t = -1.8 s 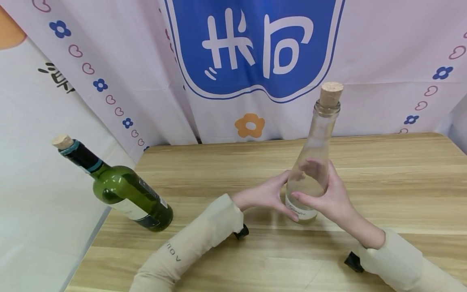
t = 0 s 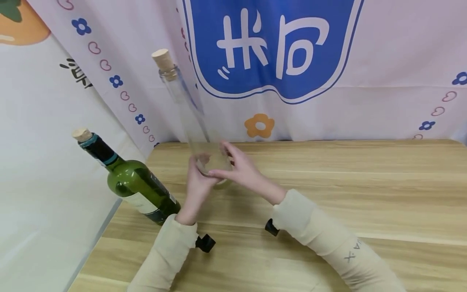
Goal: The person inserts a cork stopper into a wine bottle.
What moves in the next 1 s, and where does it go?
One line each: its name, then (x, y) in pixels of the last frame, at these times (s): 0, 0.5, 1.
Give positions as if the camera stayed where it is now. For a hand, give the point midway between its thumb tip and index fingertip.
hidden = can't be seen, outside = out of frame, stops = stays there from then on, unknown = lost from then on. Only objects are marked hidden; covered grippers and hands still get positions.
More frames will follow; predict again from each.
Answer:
clear glass wine bottle with cork: (196, 130) (172, 135) (163, 141)
left hand: (209, 164) (185, 161) (177, 165)
right hand: (208, 156) (188, 154) (181, 157)

